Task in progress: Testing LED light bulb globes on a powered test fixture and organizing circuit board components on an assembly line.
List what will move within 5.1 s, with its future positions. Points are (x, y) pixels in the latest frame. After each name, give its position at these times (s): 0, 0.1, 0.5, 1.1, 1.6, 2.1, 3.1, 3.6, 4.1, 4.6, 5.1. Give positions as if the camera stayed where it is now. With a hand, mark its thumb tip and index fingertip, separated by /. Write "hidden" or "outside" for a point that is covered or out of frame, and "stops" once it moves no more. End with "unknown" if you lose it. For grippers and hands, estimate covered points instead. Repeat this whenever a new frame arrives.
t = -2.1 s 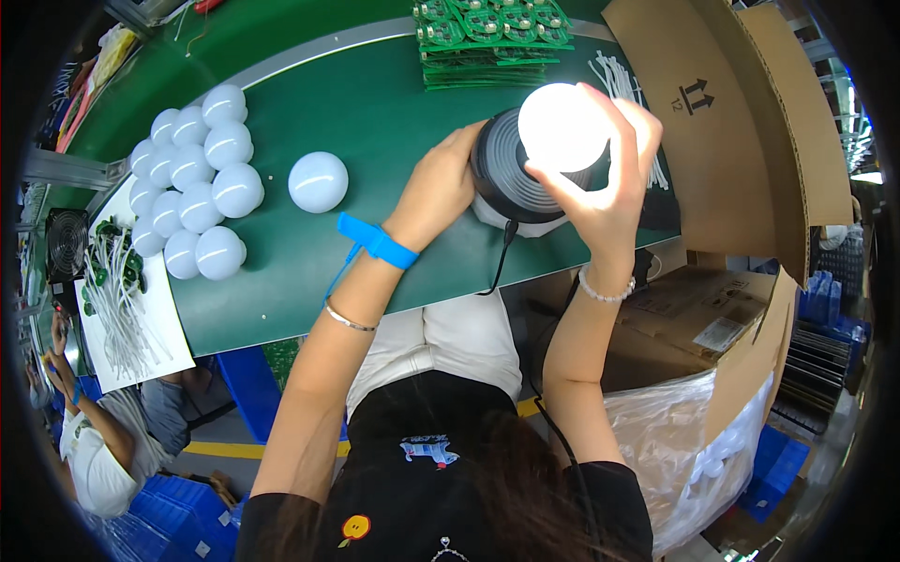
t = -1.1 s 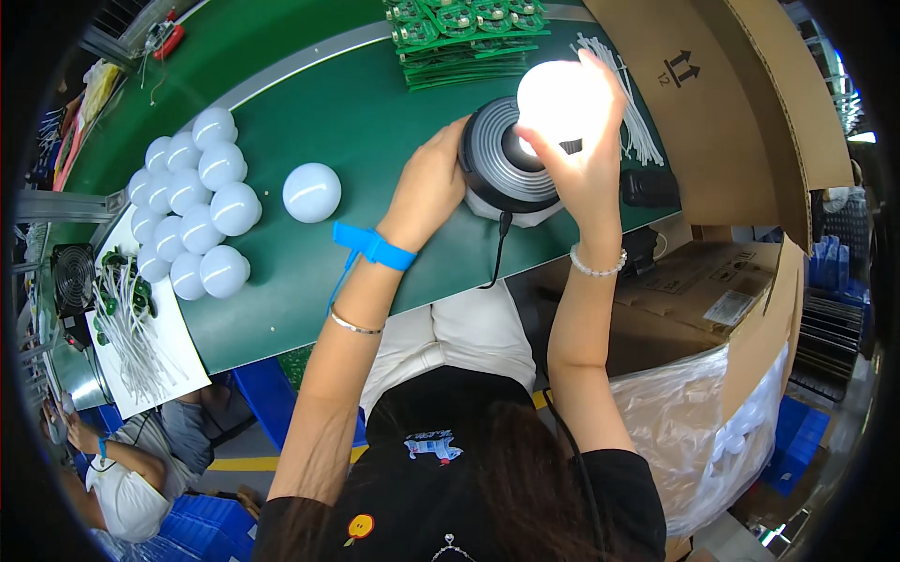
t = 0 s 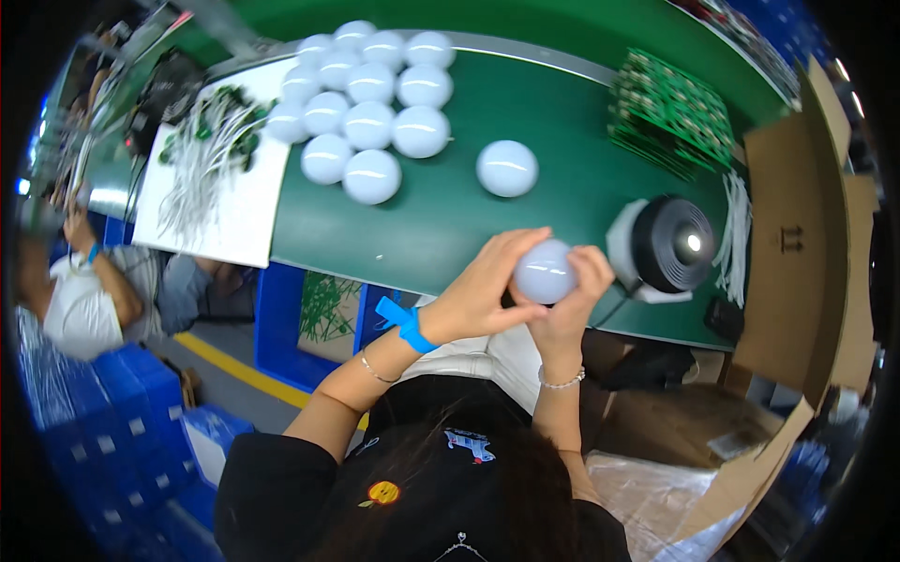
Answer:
white bulb globe: (544, 273) (488, 267) (287, 169) (287, 159) stops
white bulb globe: (506, 169) (506, 169) (506, 169) (535, 184) (715, 244) (712, 247) (718, 225) (698, 224) (682, 249) (301, 225) (300, 201)
left hand: (548, 317)/(547, 235) (493, 300)/(473, 230) (302, 182)/(265, 164) (421, 197)/(359, 142) (630, 287)/(651, 187) (627, 289)/(647, 188) (627, 289)/(644, 188) (626, 288)/(641, 188) (661, 279)/(699, 207) (323, 232)/(276, 217) (323, 215)/(275, 189)
right hand: (509, 277)/(572, 248) (470, 293)/(511, 237) (491, 273)/(528, 215) (523, 214)/(559, 165) (685, 264)/(740, 232) (685, 269)/(735, 239) (675, 229)/(746, 209) (666, 245)/(728, 223) (635, 234)/(717, 250) (513, 287)/(546, 243) (560, 320)/(582, 294)

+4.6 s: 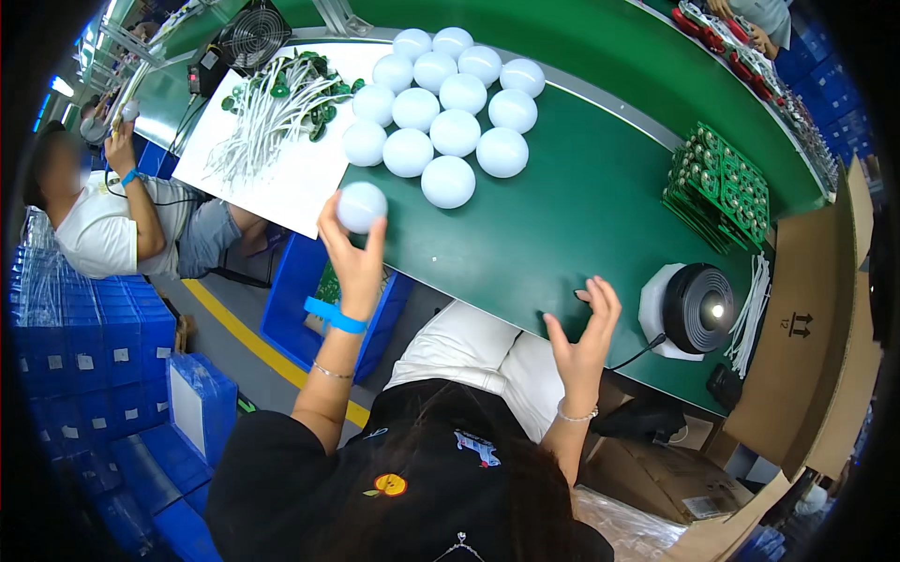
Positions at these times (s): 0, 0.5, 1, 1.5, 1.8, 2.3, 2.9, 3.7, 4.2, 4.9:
white bulb globe: (361, 207) (365, 183) stops
white bulb globe: hidden hidden hidden hidden hidden outside (644, 411) (648, 342) (737, 305) (735, 302)
white bulb globe: hidden hidden hidden hidden hidden outside (580, 348) (565, 315) (622, 339) (621, 335)
left hand: (381, 219)/(339, 193) (384, 203)/(343, 165) (430, 259)/(433, 259) (564, 344)/(580, 340) (578, 363)/(599, 360) (589, 379)/(608, 371) (584, 365)/(598, 317) (545, 261)/(596, 294) (619, 362)/(652, 322) (620, 356)/(647, 316)
right hand: (548, 315)/(590, 281) (583, 354)/(609, 334) outside outside outside outside (646, 434)/(673, 356) (598, 364)/(678, 327) (709, 324)/(758, 300) (702, 313)/(757, 299)

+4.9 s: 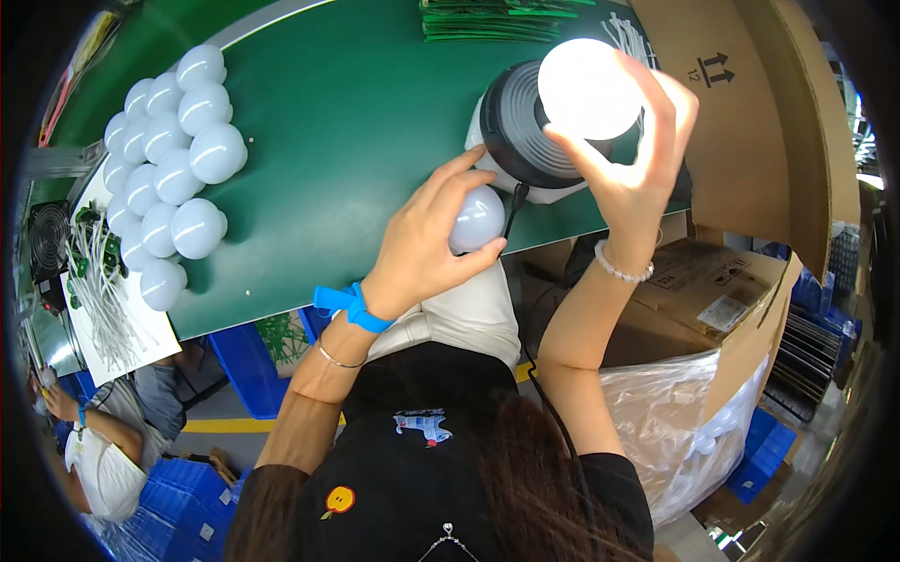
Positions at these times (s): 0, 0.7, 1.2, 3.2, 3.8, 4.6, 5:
white bulb globe: (589, 90) (594, 91) (613, 117) (453, 145) (235, 200) stops
white bulb globe: (474, 219) (469, 216) (468, 216) (381, 246) (253, 286) (603, 105) (614, 112)
left hand: (493, 241)/(490, 178) (493, 236)/(486, 178) (493, 235)/(483, 176) (412, 259)/(356, 217) (263, 294)/(210, 273) (491, 238)/(493, 172) (484, 235)/(495, 169)
right hand: (557, 129)/(625, 66) (547, 120)/(622, 54) (576, 144)/(644, 88) (418, 177)/(495, 95) (268, 249)/(235, 182) (547, 128)/(622, 79) (589, 145)/(652, 79)

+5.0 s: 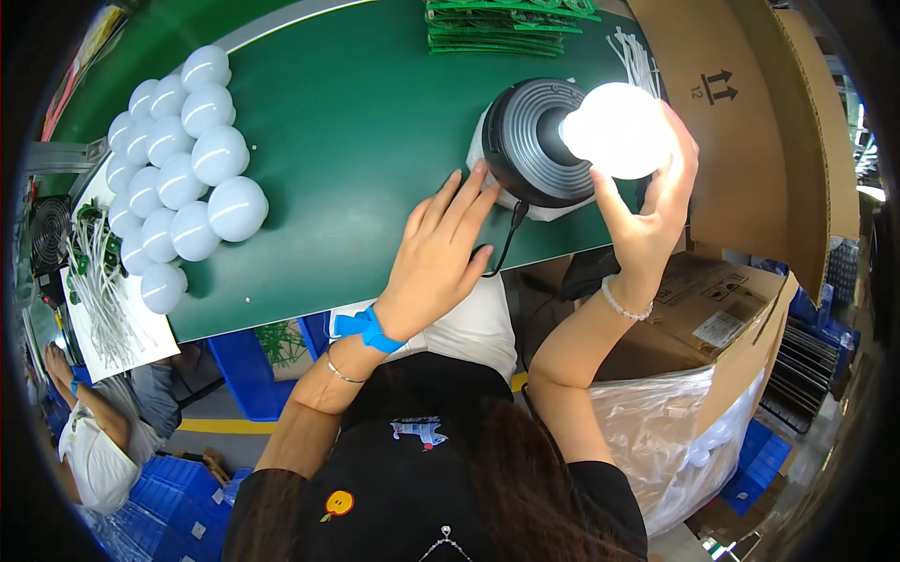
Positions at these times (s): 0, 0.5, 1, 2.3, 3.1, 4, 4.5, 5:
white bulb globe: (616, 131) (613, 108) (593, 106) (247, 51) stops
white bulb globe: hidden hidden hidden hidden hidden hidden (741, 463) (585, 241)
white bulb globe: hidden hidden hidden hidden hidden hidden (716, 472) (497, 339)
right hand: (589, 164)/(655, 100) (555, 136)/(642, 70) (533, 128)/(647, 83) (256, 82)/(248, 8) (694, 434)/(695, 437) (680, 413)/(688, 413) (748, 475)/(741, 458) (621, 304)/(598, 191)

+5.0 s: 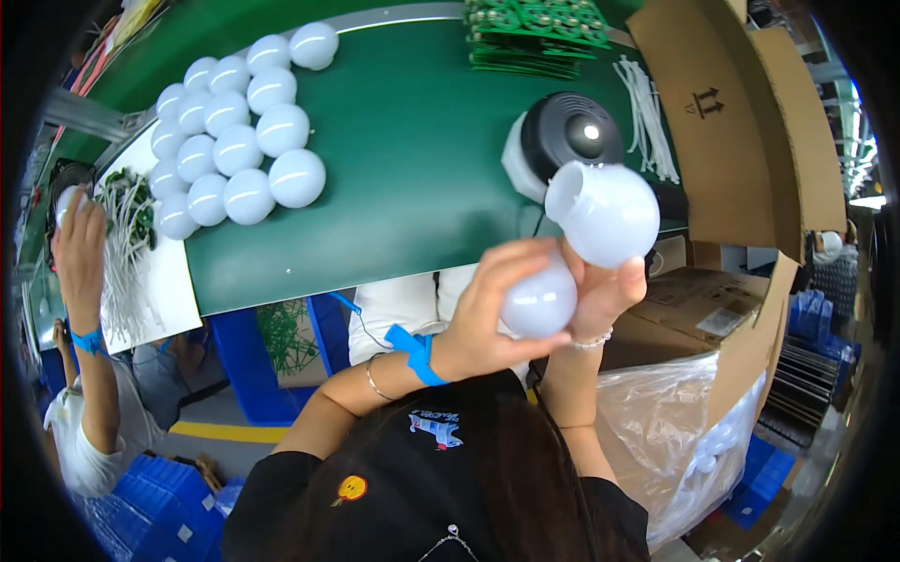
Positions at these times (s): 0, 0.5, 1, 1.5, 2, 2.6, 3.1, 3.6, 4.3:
white bulb globe: (605, 214) (625, 132) (621, 117) (615, 106) (620, 125) (626, 111) (620, 113) (617, 113) (621, 106)
white bulb globe: (537, 295) (500, 219) (515, 221) stops
left hand: (565, 345)/(544, 253) (521, 246)/(496, 185) (530, 246)/(517, 188) stops
right hand: (638, 250)/(611, 180) (625, 153)/(656, 113) (596, 151)/(649, 96) (585, 132)/(642, 82) (588, 155)/(647, 110) (580, 130)/(645, 88) (566, 124)/(633, 86) (660, 122)/(637, 91) (578, 129)/(639, 82)

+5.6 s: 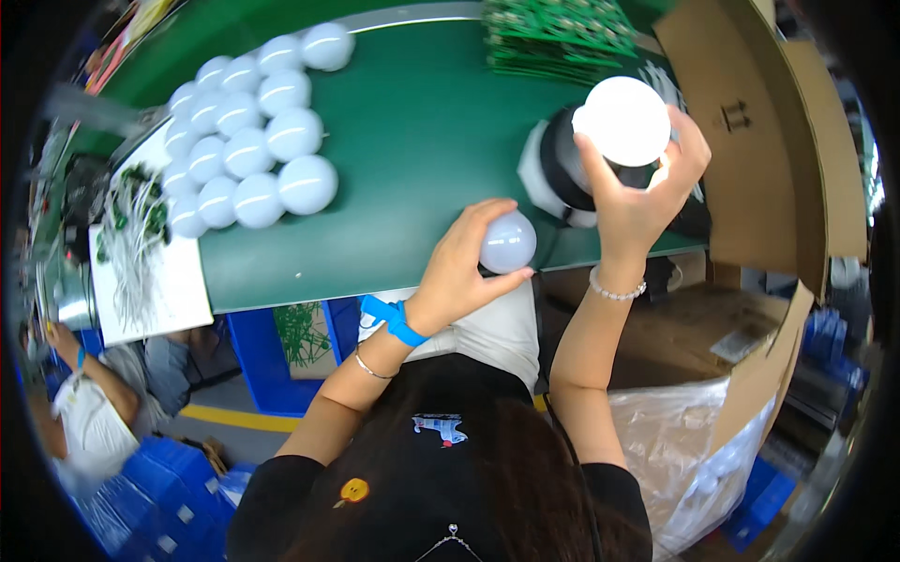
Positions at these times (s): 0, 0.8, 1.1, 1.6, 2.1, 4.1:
white bulb globe: (623, 121) (330, 84) stops
white bulb globe: (506, 242) (385, 255) (392, 242) (473, 250) (662, 169) (639, 120)
left hand: (522, 274)/(504, 205) (416, 280)/(361, 226) (421, 263)/(370, 213) (404, 227)/(459, 180) (527, 253)/(527, 195) unknown
right hand: (573, 133)/(668, 103) (358, 113)/(366, 50) (362, 116)/(375, 55) (463, 288)/(484, 204) (637, 191)/(693, 157) (598, 144)/(664, 102)

